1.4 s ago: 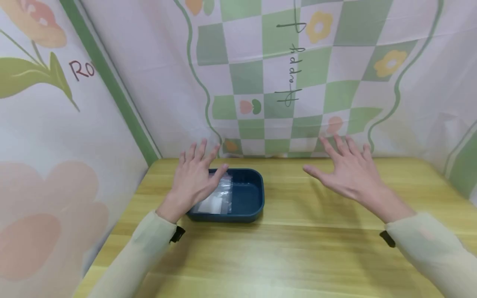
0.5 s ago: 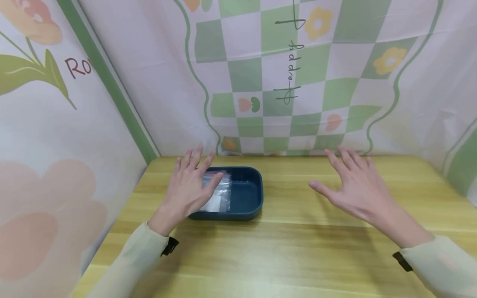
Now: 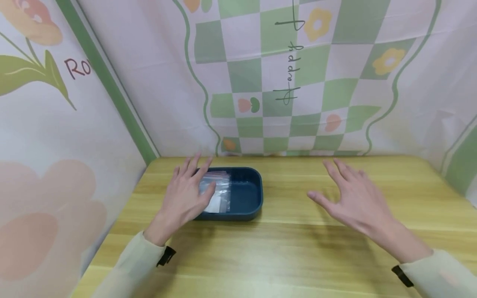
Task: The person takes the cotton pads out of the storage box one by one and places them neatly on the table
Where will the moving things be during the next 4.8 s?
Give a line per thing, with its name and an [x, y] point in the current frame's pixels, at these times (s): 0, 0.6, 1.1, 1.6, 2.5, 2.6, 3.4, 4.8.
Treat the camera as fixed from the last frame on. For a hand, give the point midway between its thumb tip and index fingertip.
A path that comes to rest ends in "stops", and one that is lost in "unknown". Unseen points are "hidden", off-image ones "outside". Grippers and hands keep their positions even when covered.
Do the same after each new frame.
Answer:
dark blue storage box: [226, 194] [226, 194] [226, 194] [222, 193] [236, 193] [238, 193] [243, 194] [247, 194]
clear zip bag with cotton pad: [216, 193] [216, 193] [216, 193] [216, 193] [216, 193] [216, 193] [216, 193] [236, 191]
left hand: [223, 170] [209, 179] [196, 187] [193, 194] [208, 198] [209, 198] [216, 197] [219, 196]
right hand: [329, 178] [330, 197] [333, 224] [336, 233] [319, 215] [316, 213] [267, 187] [251, 187]

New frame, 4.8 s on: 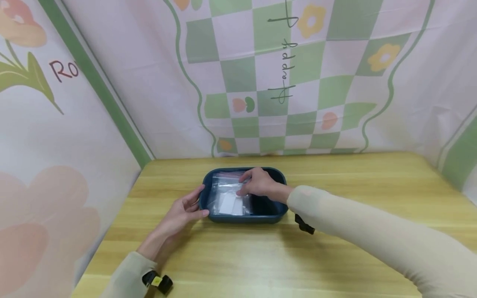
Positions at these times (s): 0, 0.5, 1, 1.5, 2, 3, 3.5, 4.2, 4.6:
clear zip bag with cotton pad: [232, 195] [227, 194] [227, 193] [231, 192] [238, 190] [301, 166] [322, 176] [322, 187] [320, 187]
right hand: [248, 188] [239, 187] [238, 187] [242, 185] [253, 179] [312, 155] [335, 165] [335, 177] [335, 178]

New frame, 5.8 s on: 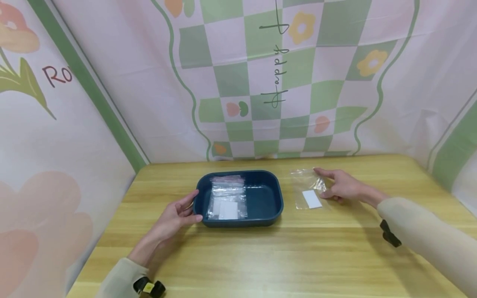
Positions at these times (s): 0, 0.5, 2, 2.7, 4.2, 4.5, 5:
right hand: [327, 182] [329, 174] [258, 192] [252, 193] [249, 191] [245, 192] [247, 185]

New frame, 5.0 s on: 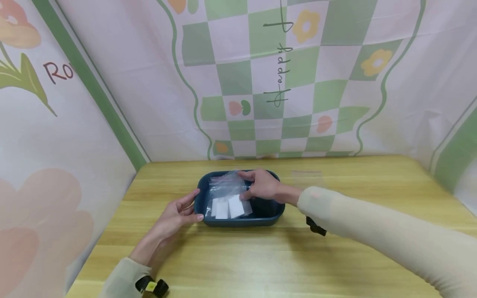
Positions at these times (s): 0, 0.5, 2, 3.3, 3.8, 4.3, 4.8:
clear zip bag with cotton pad: [232, 195] [241, 189] [328, 169] [345, 184] [346, 186] [345, 192] [331, 180]
right hand: [248, 184] [254, 178] [347, 158] [359, 178] [359, 180] [359, 183] [363, 175]

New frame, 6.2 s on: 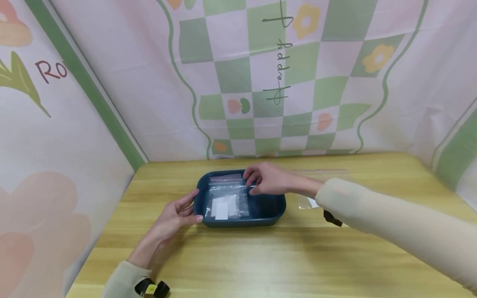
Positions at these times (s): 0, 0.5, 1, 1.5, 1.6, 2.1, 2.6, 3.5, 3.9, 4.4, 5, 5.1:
clear zip bag with cotton pad: [228, 199] [228, 199] [228, 199] [226, 199] [225, 199] [224, 198] [227, 197] [230, 195] [235, 194] [248, 182] [282, 165] [291, 162]
right hand: [258, 187] [251, 194] [249, 194] [240, 190] [238, 191] [242, 188] [246, 191] [246, 189] [249, 185] [262, 172] [301, 154] [310, 153]

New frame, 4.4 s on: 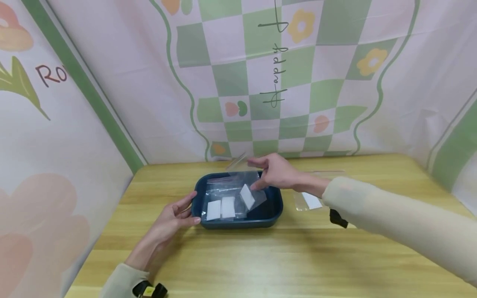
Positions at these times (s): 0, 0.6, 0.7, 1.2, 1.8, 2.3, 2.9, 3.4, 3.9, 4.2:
clear zip bag with cotton pad: [245, 184] [279, 166] [288, 164] [333, 170] [360, 182] [370, 185] [372, 187] stops
right hand: [259, 173] [298, 155] [306, 155] [352, 158] [379, 169] [386, 174] [388, 180] [387, 182] stops

